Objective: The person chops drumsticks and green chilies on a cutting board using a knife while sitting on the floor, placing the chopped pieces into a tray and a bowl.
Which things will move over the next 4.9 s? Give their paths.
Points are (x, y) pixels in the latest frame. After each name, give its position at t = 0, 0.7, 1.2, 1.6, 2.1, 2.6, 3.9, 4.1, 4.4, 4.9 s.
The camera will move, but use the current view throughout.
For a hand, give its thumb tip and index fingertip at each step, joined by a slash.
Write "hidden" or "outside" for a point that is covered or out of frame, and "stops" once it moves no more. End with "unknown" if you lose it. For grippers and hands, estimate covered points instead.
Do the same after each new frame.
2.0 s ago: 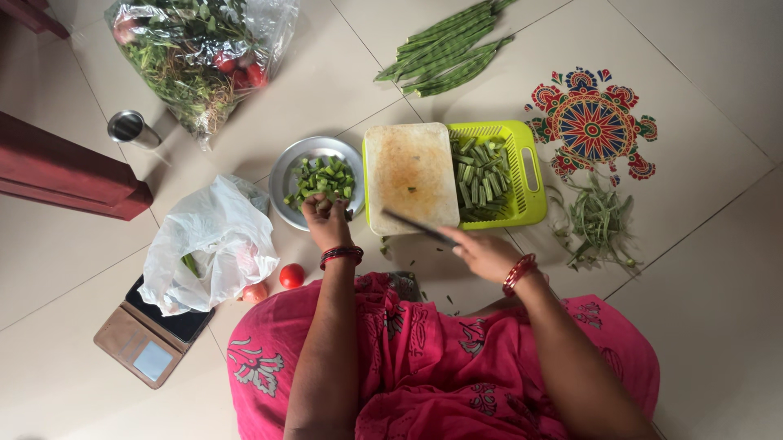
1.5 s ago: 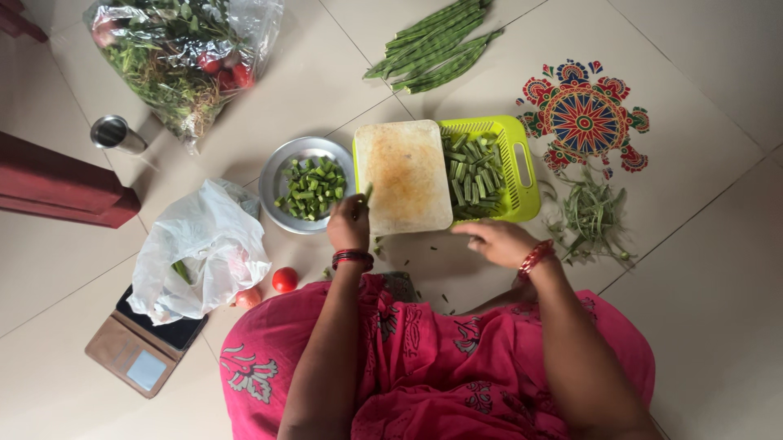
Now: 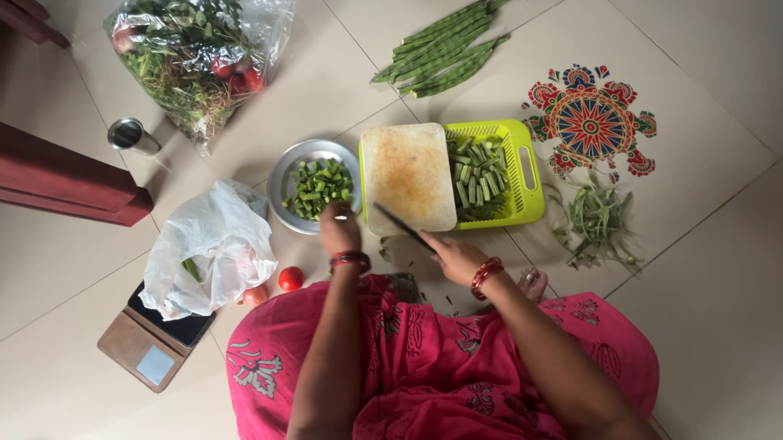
knife with wooden handle: (412, 232) (431, 200) (416, 207) (411, 202) (405, 206) (398, 210) (416, 187) (422, 189) (415, 192) (413, 190)
white plastic bag: (210, 252) (210, 252) (210, 252) (210, 252) (210, 252) (210, 252) (210, 252) (210, 252) (214, 236) (210, 242)
green okra pod: hidden (392, 204) (403, 191) (404, 192) (394, 197) (396, 199) hidden hidden hidden hidden
left hand: (348, 212)/(349, 205) (385, 208)/(386, 203) (394, 199)/(397, 193) (395, 201)/(398, 196) (381, 211)/(380, 204) (383, 210)/(385, 208) (291, 188)/(300, 181) (227, 216)/(224, 212) (217, 252)/(213, 247) (197, 258)/(169, 266)
right hand: (435, 258)/(420, 229) (446, 239)/(446, 207) (436, 249)/(428, 214) (439, 246)/(425, 211) (424, 246)/(416, 215) (430, 250)/(411, 215) (433, 227)/(426, 189) (438, 226)/(433, 190) (432, 232)/(426, 195) (429, 228)/(423, 193)

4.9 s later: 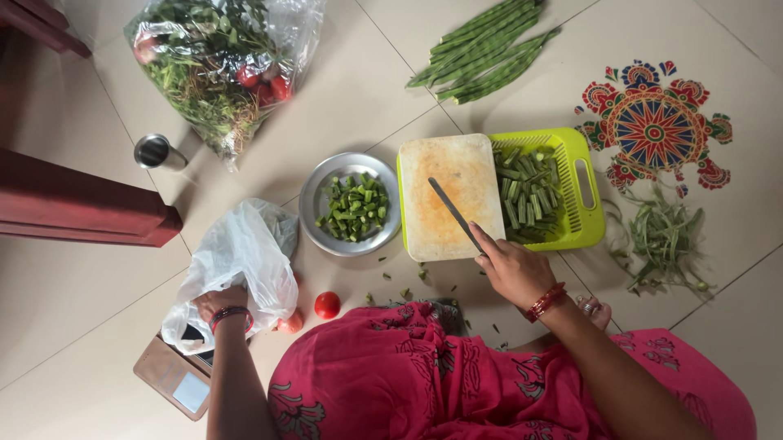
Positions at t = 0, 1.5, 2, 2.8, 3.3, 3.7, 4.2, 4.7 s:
knife with wooden handle: (460, 220) (475, 225) (460, 230) (566, 207) (482, 240) (463, 237) (458, 248) (469, 240)
white plastic bag: (242, 269) (230, 289) stops
green okra pod: hidden (447, 249) (462, 271) (508, 222) (450, 251) (462, 262) (453, 263) (454, 263)
green okra pod: hidden (427, 263) (439, 273) (459, 289) stops
left hand: (230, 283)/(203, 292) (434, 268)/(439, 251) (466, 289)/(438, 256) (417, 262)/(402, 264) (444, 255)/(449, 246) (450, 264)/(457, 254) (455, 270)/(456, 257) (435, 260)/(431, 243)
right hand: (479, 261)/(472, 223) (469, 271)/(471, 261) (473, 272)/(471, 263) (524, 235)/(528, 231) (471, 269)/(475, 265) (462, 272)/(489, 267) (461, 271)/(482, 268) (455, 285)/(487, 263)

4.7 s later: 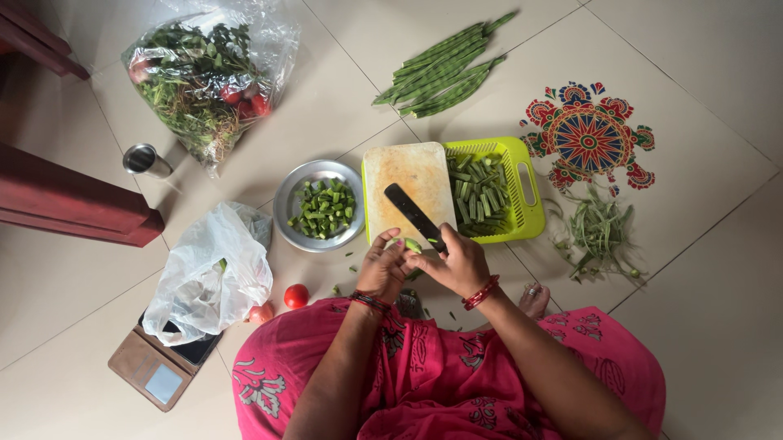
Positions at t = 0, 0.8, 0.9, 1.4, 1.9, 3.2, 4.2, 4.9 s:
knife with wooden handle: (421, 221) (410, 230) (407, 237) (397, 244) (418, 219) (415, 214) (409, 218) (424, 195)
green okra pod: (411, 244) (420, 253) (421, 255) (381, 229) (394, 222) (405, 205) (399, 203) hidden
left hand: (396, 245)/(393, 231) (408, 246)/(410, 242) (408, 247)/(406, 242) (371, 238)/(368, 231) (389, 226)/(385, 222) (393, 217)/(392, 214) (393, 218)/(392, 216) (396, 225)/(401, 211)
right hand: (408, 259)/(437, 243) (409, 259)/(436, 249) (408, 258)/(435, 252) (416, 253)/(430, 255) (435, 254)/(437, 239) (432, 255)/(425, 222) (425, 256)/(419, 221) (436, 237)/(436, 198)

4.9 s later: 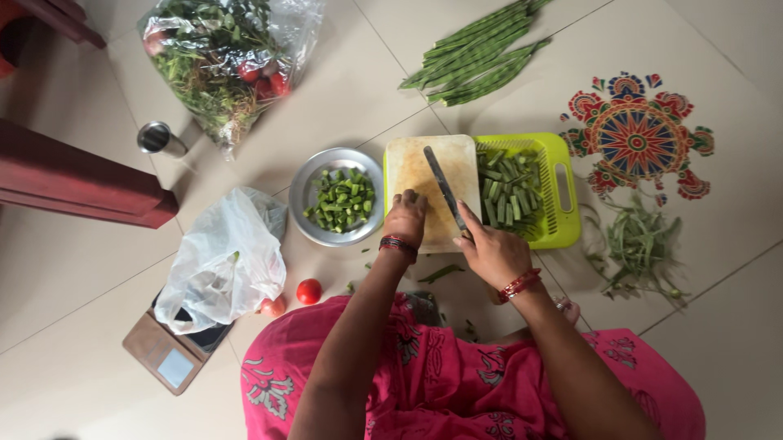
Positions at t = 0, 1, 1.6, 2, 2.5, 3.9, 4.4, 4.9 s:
knife with wooden handle: (448, 196) (463, 201) (435, 236) (424, 255) (422, 264) (447, 236) stops
green okra pod: (442, 273) (448, 271) hidden hidden hidden (423, 230) (425, 228) (404, 226)
left hand: (413, 222)/(419, 207) (439, 277)/(437, 268) (438, 277)/(435, 268) (436, 288)/(422, 274) (433, 278)/(420, 271) (413, 232)/(413, 233) (414, 228)/(414, 230) (400, 230)/(398, 219)
right hand: (458, 242)/(461, 200) (476, 235)/(486, 203) (446, 273)/(455, 261) (440, 293)/(446, 283) (446, 288)/(451, 279) (461, 282)/(463, 249) (475, 289)/(462, 251) (471, 281)/(458, 244)

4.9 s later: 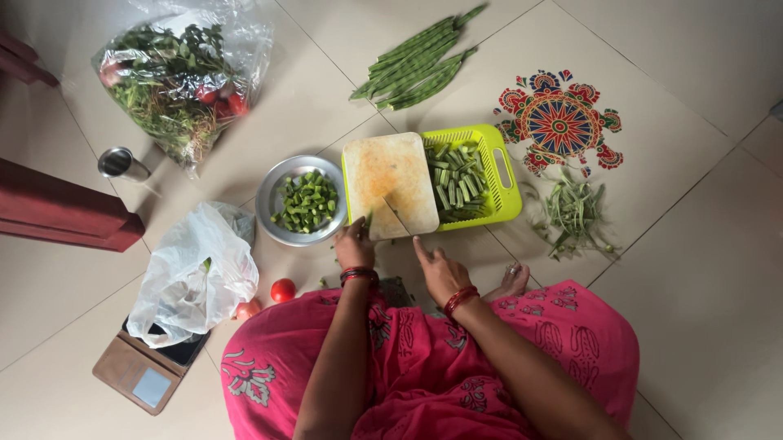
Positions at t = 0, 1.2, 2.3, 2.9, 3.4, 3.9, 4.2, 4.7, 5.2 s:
knife with wooden handle: (404, 226) (415, 225) (425, 225) (408, 234) (404, 230) (390, 267) (424, 216) (409, 229) (404, 223)
green okra pod: (367, 221) (339, 226) (383, 225) (386, 224) (385, 226) (319, 220) (344, 219) (388, 216) (392, 213)
left hand: (366, 229)/(363, 218) (341, 225)/(335, 223) (379, 231)/(376, 227) (379, 230)/(378, 229) (377, 231)/(377, 232) (324, 229)/(320, 228) (345, 224)/(337, 221) (382, 220)/(381, 218) (384, 222)/(384, 219)
right hand: (434, 267)/(418, 234) (434, 254)/(430, 228) (446, 262)/(440, 230) (439, 275)/(423, 241) (432, 272)/(420, 237) (435, 285)/(404, 265) (448, 255)/(438, 221) (432, 271)/(423, 240) (435, 266)/(418, 233)

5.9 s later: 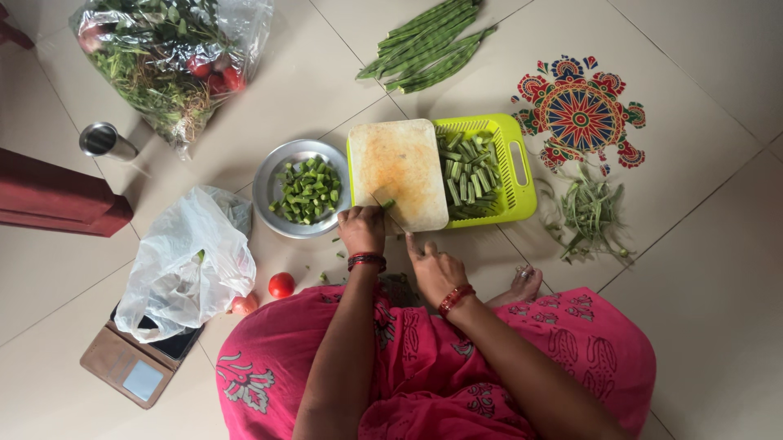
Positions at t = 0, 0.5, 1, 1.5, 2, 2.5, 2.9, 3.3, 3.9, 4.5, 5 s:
knife with wooden handle: (395, 222) (397, 209) (410, 196) (405, 196) (405, 202) (396, 212) (398, 208) (398, 208) (428, 219) (407, 237) (496, 200)
white plastic bag: (187, 264) (187, 264) (187, 264) (187, 264) (187, 264) (202, 261) (211, 246) (215, 246) (179, 270) stops
green okra pod: hidden hidden hidden hidden hidden hidden hidden hidden (285, 264) (370, 243) (440, 226)
left hand: (379, 211)/(381, 210) (368, 208)/(368, 205) (393, 214)/(395, 209) (309, 184)/(313, 182) (211, 227)/(213, 226) (182, 248)/(174, 229) (191, 235)/(188, 237) (206, 250)/(207, 263) (268, 284)/(270, 284) (410, 266)/(408, 245) (377, 252)/(373, 247)
right hand: (428, 267)/(412, 232) (418, 247)/(411, 215) (422, 237)/(421, 201) (420, 239)/(418, 203) (422, 240)/(416, 207) (418, 248)/(409, 217) (420, 243)/(412, 212) (416, 240)/(409, 211) (409, 253)/(408, 238) (414, 266)/(417, 253) (461, 224)/(462, 227)

